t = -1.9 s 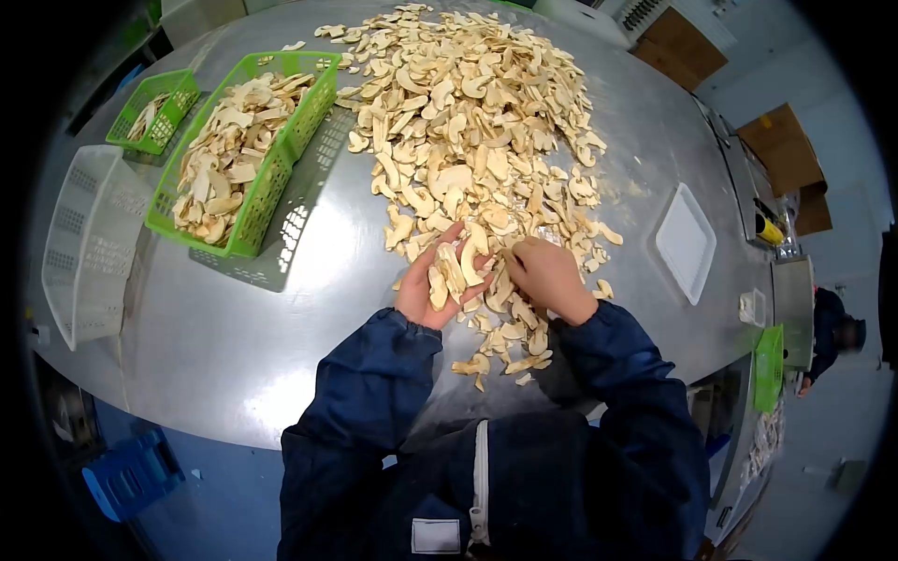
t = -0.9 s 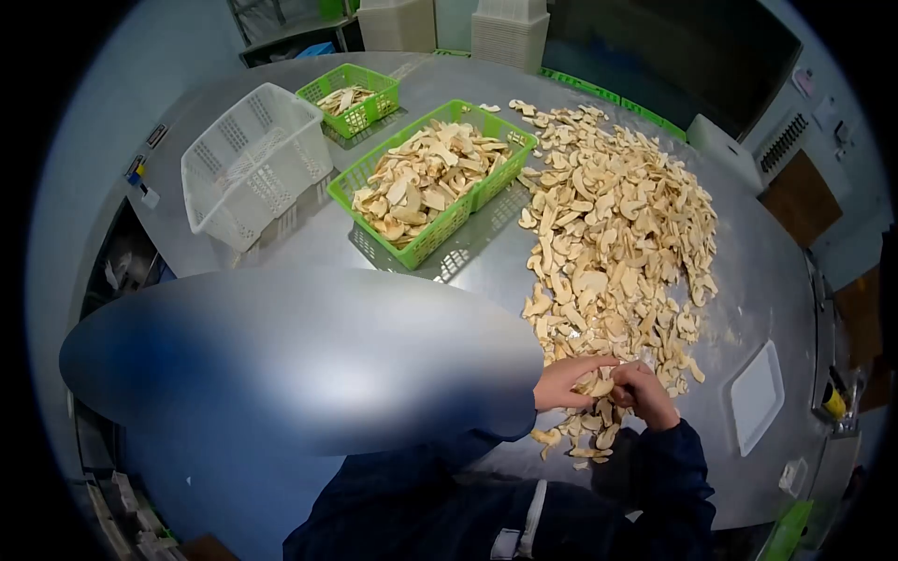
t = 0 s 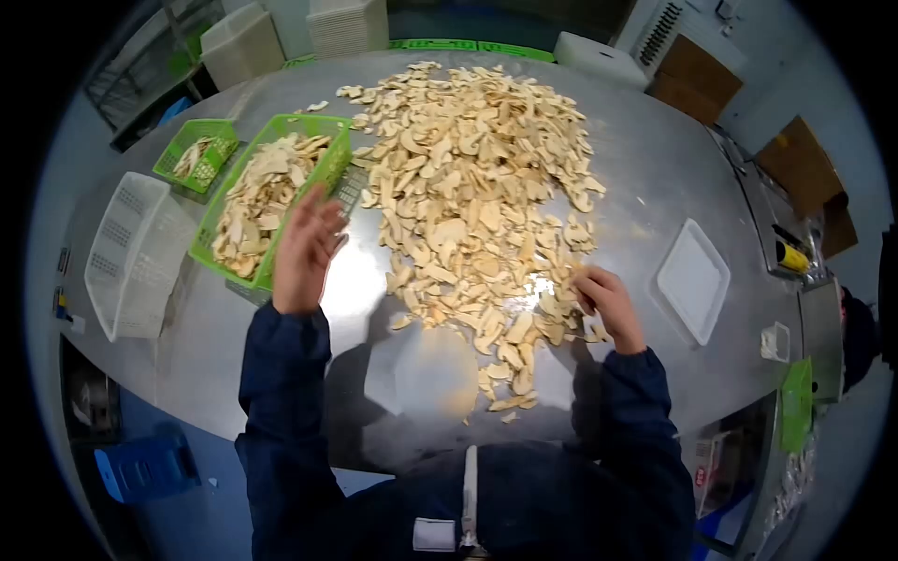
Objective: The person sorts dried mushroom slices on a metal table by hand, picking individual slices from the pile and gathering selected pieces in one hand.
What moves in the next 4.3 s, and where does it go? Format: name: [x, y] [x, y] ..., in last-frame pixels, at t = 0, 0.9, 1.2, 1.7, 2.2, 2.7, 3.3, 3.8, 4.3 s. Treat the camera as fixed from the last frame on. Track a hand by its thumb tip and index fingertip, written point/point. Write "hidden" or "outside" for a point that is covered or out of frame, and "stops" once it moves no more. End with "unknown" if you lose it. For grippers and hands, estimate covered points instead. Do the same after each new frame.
handful of dried mushroom slices: hidden hidden [430, 311] [399, 311] [406, 309] [408, 322] stops
left hand: [314, 215]/[319, 188] [412, 306]/[432, 283] [417, 289]/[437, 276] [398, 287]/[411, 285] [403, 292]/[420, 268] [401, 291]/[406, 273] [399, 288]/[419, 271] [397, 290]/[409, 276] [399, 290]/[426, 274]
right hand: [580, 277]/[578, 290] [491, 242]/[494, 244] [488, 220]/[494, 216] [507, 234]/[516, 226] [476, 251]/[481, 252] [494, 265]/[502, 262] [486, 284]/[484, 279] [516, 302]/[500, 303] [510, 231]/[517, 231]

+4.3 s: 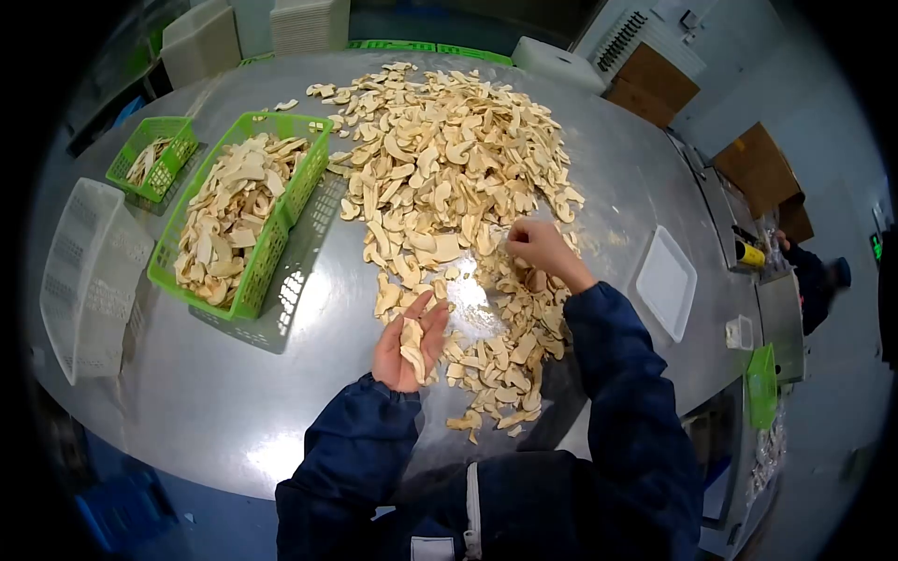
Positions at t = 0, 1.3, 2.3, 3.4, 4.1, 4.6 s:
handful of dried mushroom slices: [413, 346] [419, 351] [410, 345] [391, 337] [364, 328] [356, 323]
left hand: [401, 314]/[427, 294] [407, 317]/[428, 310] [399, 313]/[416, 301] [373, 310]/[384, 297] [342, 303]/[351, 291] [331, 297]/[343, 282]
right hand: [508, 246]/[514, 246] [479, 242]/[480, 227] [470, 282]/[473, 292] [464, 298]/[477, 296] [451, 315]/[454, 308] [427, 315]/[429, 309]

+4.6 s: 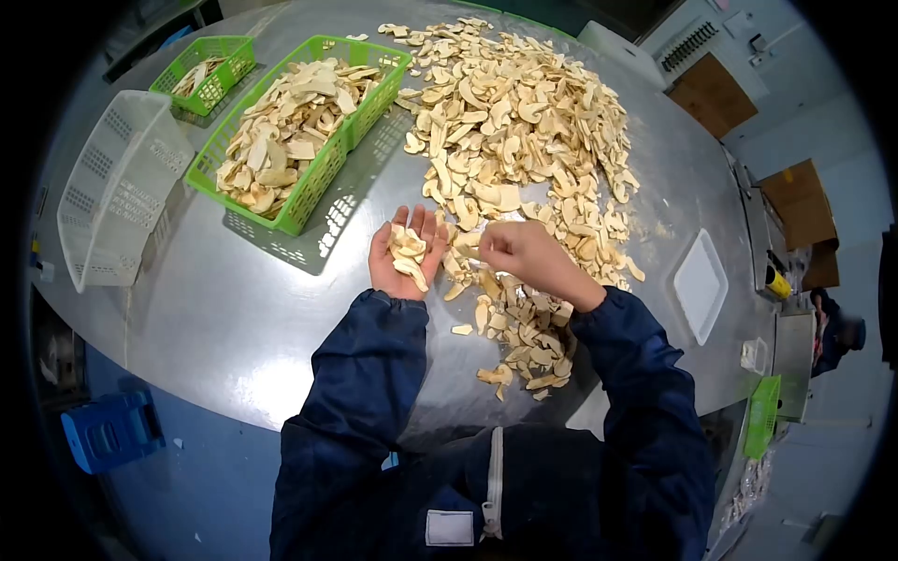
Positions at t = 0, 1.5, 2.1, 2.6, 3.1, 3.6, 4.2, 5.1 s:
handful of dried mushroom slices: [408, 254] [411, 255] [425, 263] [458, 260] [434, 259] [426, 252] stops
left hand: [387, 222]/[402, 210] [399, 223]/[414, 203] [418, 228]/[434, 211] [471, 260]/[473, 236] [438, 247]/[448, 224] [421, 232]/[433, 210] [411, 229]/[428, 211] [411, 225]/[428, 210]
right hand: [487, 256]/[489, 251] [514, 196]/[511, 182] [522, 211]/[521, 216] [489, 261]/[490, 264] [520, 212]/[521, 217] [556, 189]/[557, 179] [528, 205]/[531, 198] [471, 202]/[460, 188]

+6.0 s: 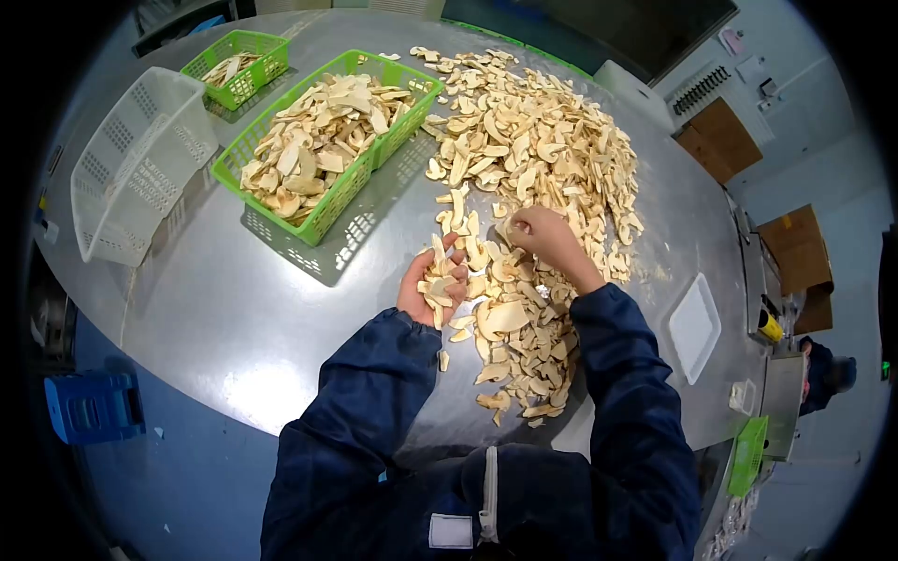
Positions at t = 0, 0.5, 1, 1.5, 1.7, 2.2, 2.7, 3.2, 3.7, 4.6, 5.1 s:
left hand: [430, 251]/[452, 235] [431, 252]/[450, 235] [430, 250]/[449, 234] [420, 250]/[437, 232] [418, 250]/[435, 232] [415, 248]/[429, 229] [416, 248]/[431, 229] [411, 248]/[427, 228] [405, 246]/[423, 227] [416, 248]/[435, 228] [416, 248]/[435, 230]
right hand: [515, 232]/[519, 225] [528, 222]/[528, 219] [515, 232]/[517, 233] [516, 234]/[519, 232] [489, 222]/[490, 215] [492, 239]/[498, 242] [485, 228]/[482, 231] [472, 204]/[482, 213] [466, 199]/[468, 199] [536, 229]/[526, 217] [565, 197]/[555, 194]

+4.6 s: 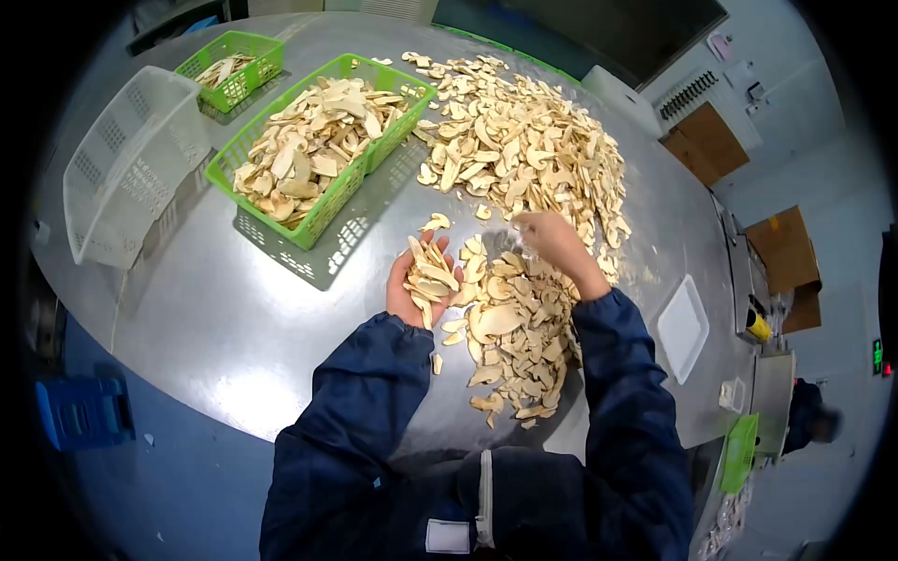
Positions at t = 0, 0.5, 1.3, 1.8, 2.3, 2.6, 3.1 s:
handful of dried mushroom slices: [429, 276] [429, 276] [429, 277] [428, 277] [429, 278] [432, 279] [444, 288]
left hand: [410, 252]/[428, 233] [410, 252]/[428, 234] [412, 251]/[431, 235] [411, 252]/[431, 233] [412, 253]/[431, 234] [414, 254]/[434, 236] [427, 260]/[447, 244]
right hand: [527, 233]/[517, 222] [555, 201]/[545, 199] [581, 240]/[576, 237] [556, 257]/[554, 262] [528, 283]/[530, 284] [542, 278]/[542, 288] [515, 265]/[512, 261]

